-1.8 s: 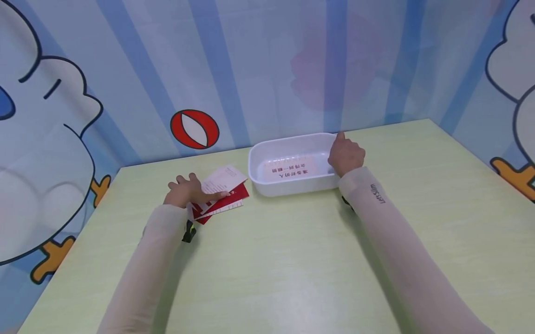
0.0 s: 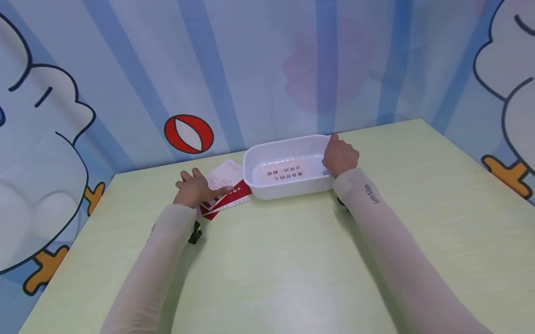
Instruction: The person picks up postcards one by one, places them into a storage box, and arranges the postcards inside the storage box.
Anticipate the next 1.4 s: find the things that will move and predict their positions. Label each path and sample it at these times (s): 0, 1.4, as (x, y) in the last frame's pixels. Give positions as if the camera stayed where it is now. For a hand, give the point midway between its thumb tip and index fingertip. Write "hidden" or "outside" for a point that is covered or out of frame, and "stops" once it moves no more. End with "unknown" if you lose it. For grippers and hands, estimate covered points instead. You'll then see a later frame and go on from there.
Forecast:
white postcard with small text and red label: (222, 179) (217, 156)
left hand: (215, 181) (205, 159)

